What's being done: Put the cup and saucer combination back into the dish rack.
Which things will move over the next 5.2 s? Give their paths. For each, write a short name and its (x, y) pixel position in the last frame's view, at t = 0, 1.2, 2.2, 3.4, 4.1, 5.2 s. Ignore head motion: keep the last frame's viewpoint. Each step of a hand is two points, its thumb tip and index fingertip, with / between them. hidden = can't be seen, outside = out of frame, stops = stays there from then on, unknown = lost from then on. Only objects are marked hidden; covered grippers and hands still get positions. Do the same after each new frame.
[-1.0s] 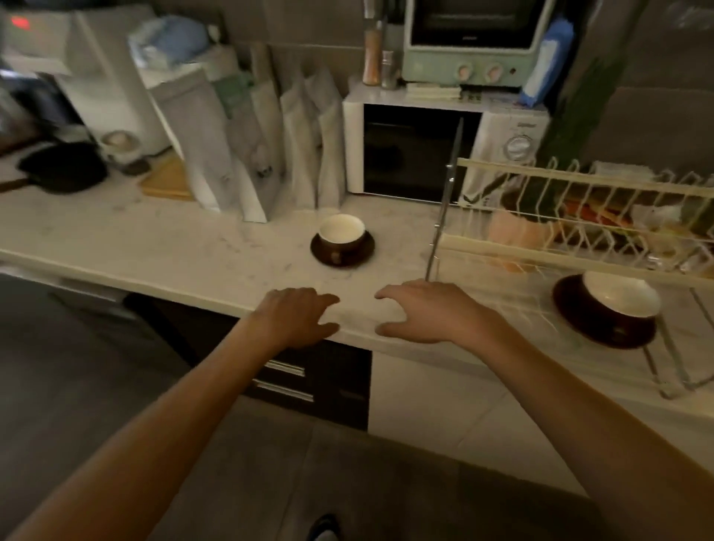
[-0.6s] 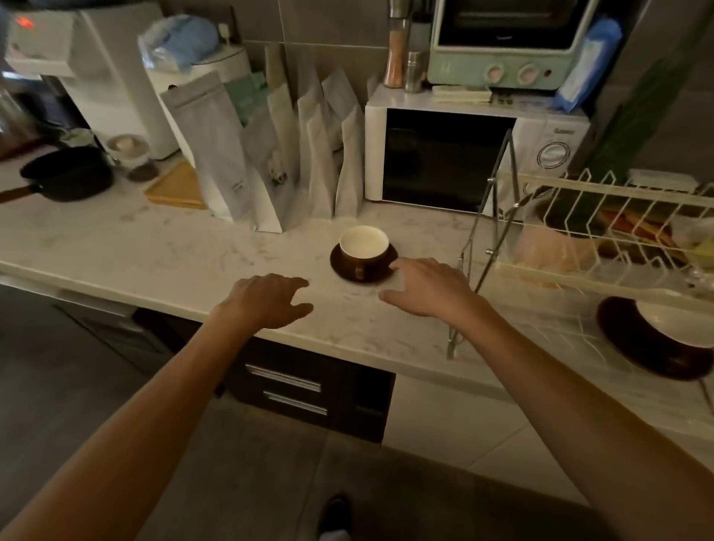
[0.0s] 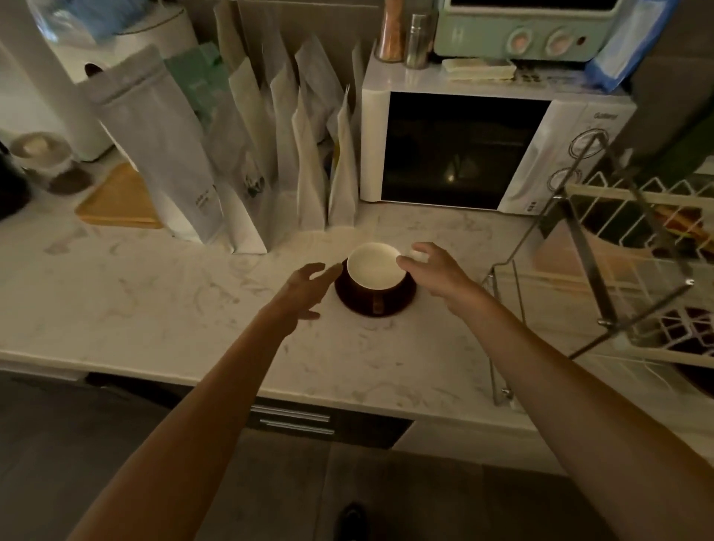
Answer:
brown and white cup with saucer: (376, 280) (378, 297) (424, 426) (647, 428) (596, 357) (583, 345)
left hand: (339, 264)/(325, 265) (358, 287)/(352, 275) (404, 435)/(382, 401) (641, 424)/(618, 386) (581, 336)/(564, 316) (589, 328)/(555, 303)
right hand: (398, 254)/(413, 242) (402, 280)/(397, 262) (467, 410)/(450, 375) outside/(704, 389) (648, 346)/(633, 326) (643, 325)/(629, 311)

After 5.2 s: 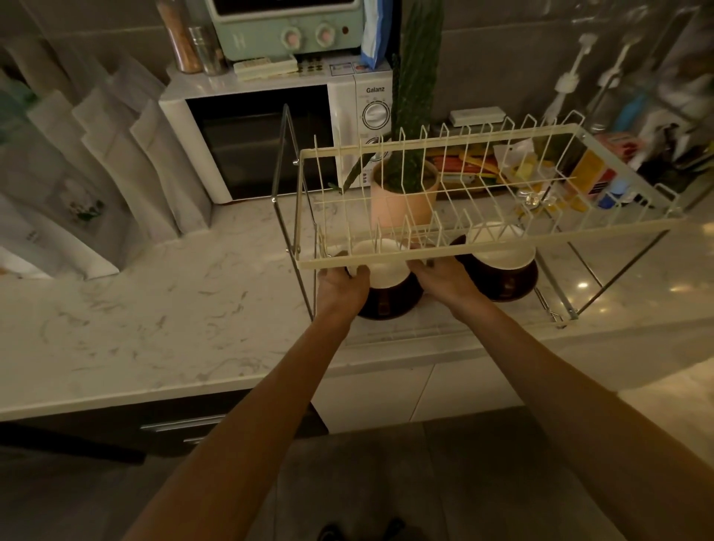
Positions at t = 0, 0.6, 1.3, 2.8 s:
left hand: (363, 264)/(348, 252) (464, 272)/(463, 250) (474, 245)/(449, 249) (480, 267)/(463, 271)
right hand: (407, 251)/(411, 244) (499, 257)/(513, 240) (520, 245)/(526, 242) (516, 259)/(518, 247)

